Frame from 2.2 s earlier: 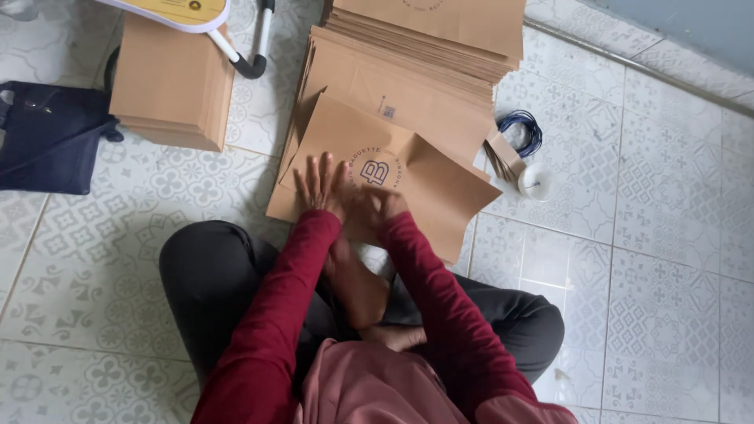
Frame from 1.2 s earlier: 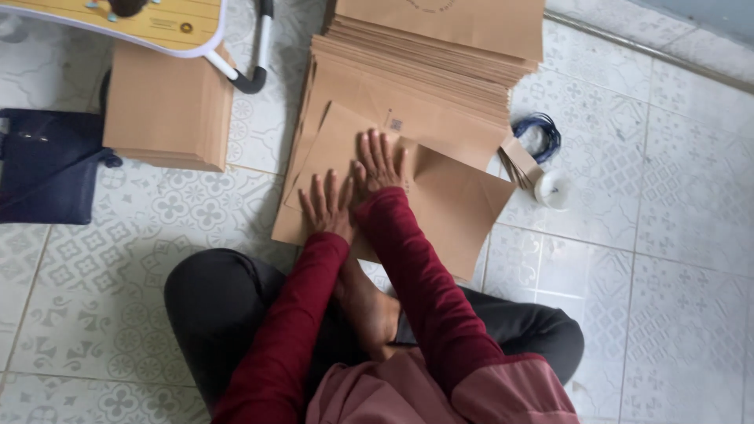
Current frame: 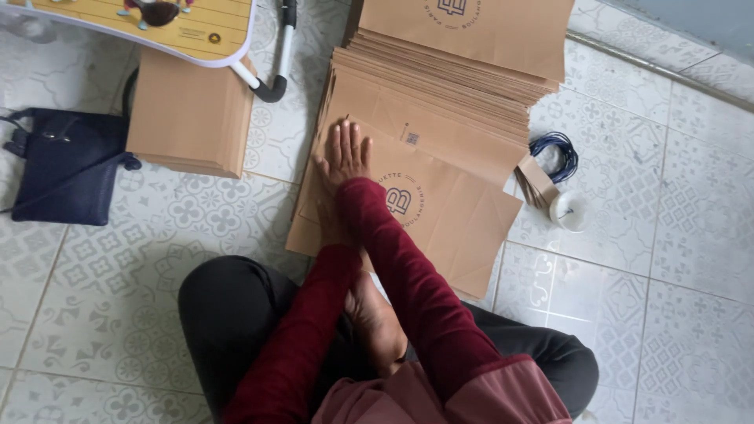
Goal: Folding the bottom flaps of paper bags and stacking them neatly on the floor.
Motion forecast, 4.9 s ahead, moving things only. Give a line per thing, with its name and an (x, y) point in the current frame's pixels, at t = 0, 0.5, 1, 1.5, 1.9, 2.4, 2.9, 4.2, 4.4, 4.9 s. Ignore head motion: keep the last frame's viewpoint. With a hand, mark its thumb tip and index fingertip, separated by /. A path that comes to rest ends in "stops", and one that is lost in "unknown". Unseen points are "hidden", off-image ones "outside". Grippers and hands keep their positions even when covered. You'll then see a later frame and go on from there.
brown paper bag with logo: (412, 207) (409, 204) (409, 208) (410, 211) (416, 221) (413, 233) (452, 152) (471, 4) stops
brown paper bag with logo: (418, 139) (418, 139) (418, 139) (418, 139) (418, 139) (418, 139) (418, 139) (418, 139) (418, 139) (413, 174)
stack of flat brown paper bags: (412, 146) (412, 146) (412, 146) (412, 146) (412, 146) (412, 146) (412, 146) (412, 146) (412, 146) (413, 177)
left hand: (365, 219)/(355, 190) (381, 226)/(367, 189) (384, 229)/(368, 195) (345, 220)/(314, 192) (331, 225)/(311, 203) (316, 242)/(314, 224) (341, 167)/(333, 142) (349, 14)/outside (327, 107)/(310, 75) (326, 238)/(315, 184)
right hand: (316, 158)/(334, 127) (401, 176)/(418, 148) (472, 254)/(497, 241) (468, 263)/(486, 260) (497, 269)/(505, 262) (494, 265)/(510, 252) (544, 203)/(566, 193) (554, 69)/(582, 53) (533, 140)/(558, 125) (444, 279)/(484, 235)

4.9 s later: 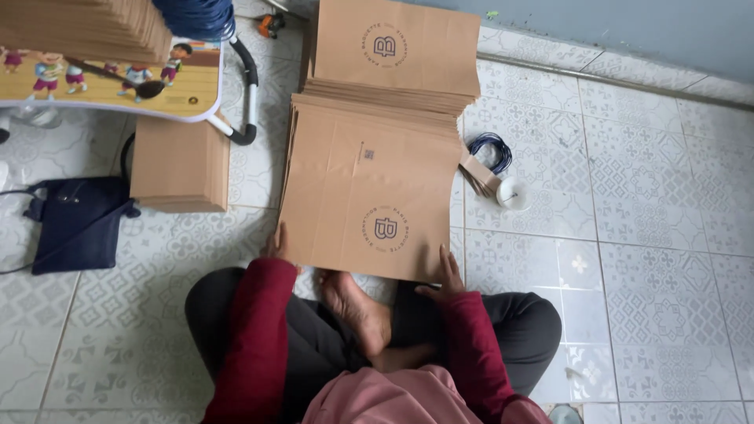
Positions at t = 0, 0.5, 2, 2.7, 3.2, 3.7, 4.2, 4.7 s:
brown paper bag with logo: (369, 198) (367, 186) (358, 196) (396, 202) (359, 220) stops
stack of flat brown paper bags: (369, 200) (366, 189) (353, 156) stops
left hand: (300, 270)/(282, 222) (304, 251)/(284, 210) (312, 222)/(301, 212) (320, 213)/(307, 192) (288, 217)/(273, 203) (292, 246)/(275, 232) (283, 251)/(278, 240) (276, 247)/(273, 228)
right hand: (415, 289)/(443, 242) (427, 257)/(446, 227) (353, 235)/(347, 224) (474, 214)/(483, 205) (433, 286)/(453, 278) (430, 225)/(453, 215) (438, 222)/(450, 211) (465, 207)/(467, 208)

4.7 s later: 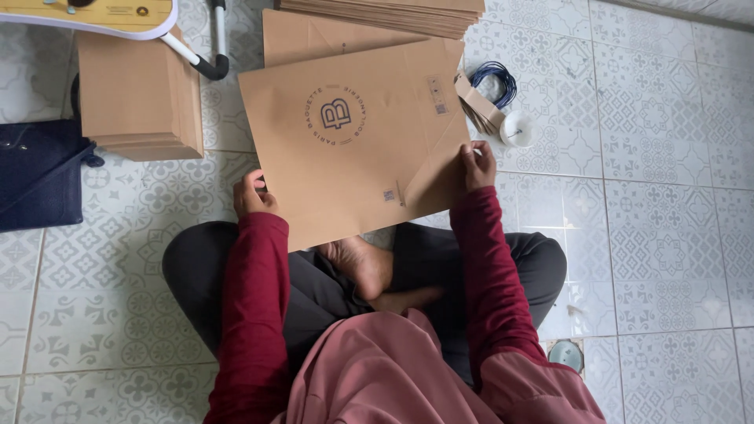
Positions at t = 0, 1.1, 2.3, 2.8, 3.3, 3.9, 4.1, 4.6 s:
brown paper bag with logo: (357, 141) (387, 143) (356, 219) (354, 229) (338, 176) (369, 200) (389, 195) (367, 190)
left hand: (267, 195)/(261, 173) (288, 157)/(279, 169) (328, 170)/(351, 131) (394, 137)/(370, 157) (349, 90)/(324, 128) (404, 122)/(381, 151) (337, 96)/(350, 129) (289, 65)/(264, 95)
right hand: (468, 144)/(470, 145) (522, 164)/(535, 153) (397, 197)/(396, 182) (420, 183)/(424, 178) (517, 188)/(512, 185) (438, 162)/(432, 161) (461, 165)/(451, 171) (478, 162)/(468, 166)

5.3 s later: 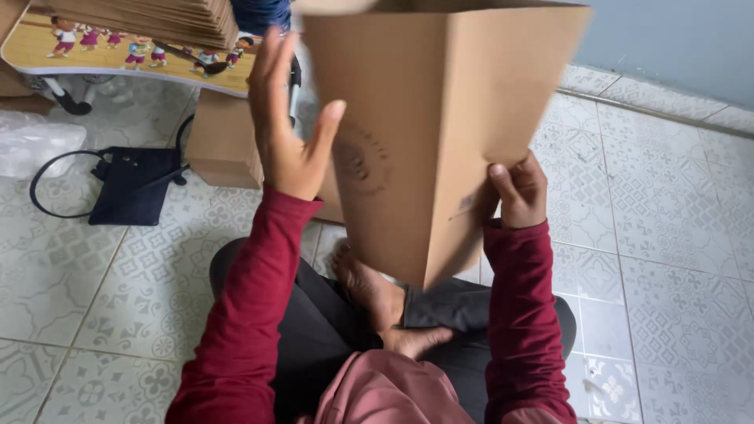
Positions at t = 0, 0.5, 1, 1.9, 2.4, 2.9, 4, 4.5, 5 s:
brown paper bag with logo: (430, 141) (492, 135) (412, 176) (393, 211) (390, 214) (390, 217) (379, 220) stops
left hand: (333, 99)/(289, 42) (412, 207)/(384, 161) (401, 203)/(397, 176) (413, 216)/(402, 192) (418, 181)/(404, 157) (417, 175)/(406, 152) (405, 187)/(392, 163) (391, 182)/(389, 164) (346, 169)/(343, 153)
right hand: (496, 166)/(500, 157) (552, 167)/(558, 157) (443, 217)/(453, 216) (399, 265)/(407, 277) (402, 273)/(407, 286) (402, 281)/(401, 292) (403, 192)/(404, 179) (417, 181)/(420, 167) (434, 182)/(450, 169)

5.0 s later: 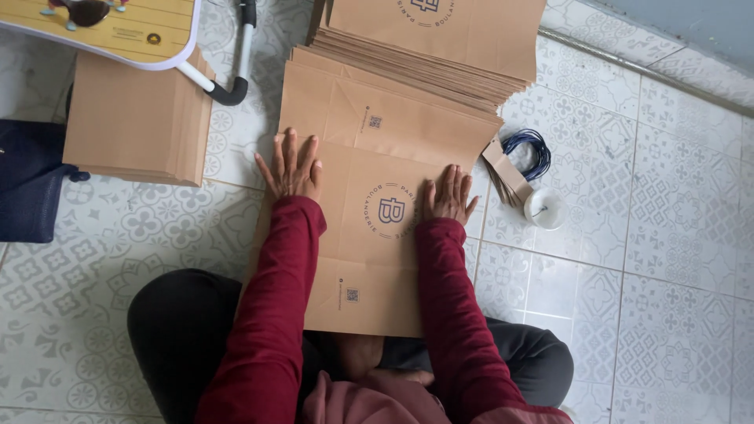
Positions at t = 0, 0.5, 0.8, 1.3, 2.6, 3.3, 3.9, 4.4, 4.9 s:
brown paper bag with logo: (359, 236) (367, 235) (367, 238) (366, 236) (376, 230) (565, 223) (409, 236) (389, 217) (380, 231)
left hand: (318, 162)/(314, 138) (321, 161)/(318, 136) (319, 159)/(314, 134) (322, 162)/(307, 135) (350, 158)/(347, 107) (287, 287)/(249, 321) (286, 306)/(294, 269) (289, 253)/(289, 236) (256, 238)/(262, 208)
right hand: (431, 183)/(452, 166) (339, 163)/(349, 153) (331, 160)/(331, 139) (452, 184)/(459, 168) (489, 181)/(498, 179) (606, 302)/(608, 252) (567, 291)/(591, 277) (451, 341)/(484, 302) (497, 346)/(489, 312)

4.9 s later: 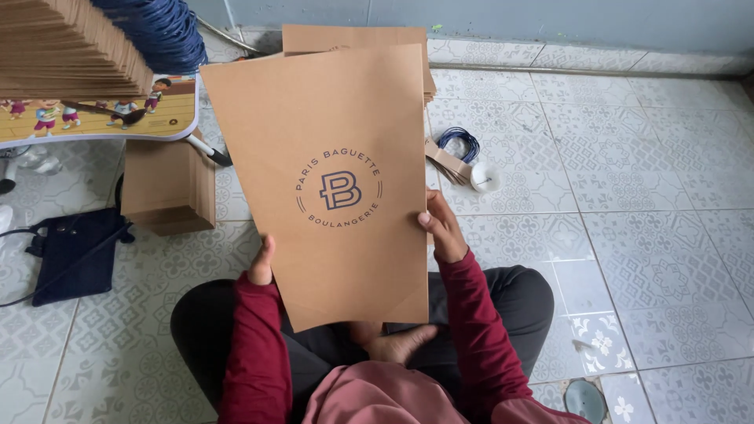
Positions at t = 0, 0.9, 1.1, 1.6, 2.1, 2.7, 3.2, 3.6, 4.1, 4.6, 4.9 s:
brown paper bag with logo: (336, 188) (349, 174) (367, 176) (375, 177) (363, 175) (349, 178) (346, 180) (344, 187) stops
left hand: (255, 236)/(256, 218) (300, 201)/(260, 171) (305, 208)/(299, 199) (312, 205)/(306, 209) (305, 202)/(298, 206) (332, 225)/(327, 222) (345, 214)/(344, 218) (279, 214)/(272, 218) (278, 215)/(266, 213) stops
right hand: (420, 214)/(415, 202) (423, 190)/(454, 165) (432, 182)/(456, 159) (424, 180)/(435, 163) (413, 180)/(424, 175) (397, 151)/(396, 141) (346, 233)/(332, 219) (349, 235)/(335, 228) (354, 231)/(340, 225) (317, 227)/(305, 211) (316, 226)/(305, 213)

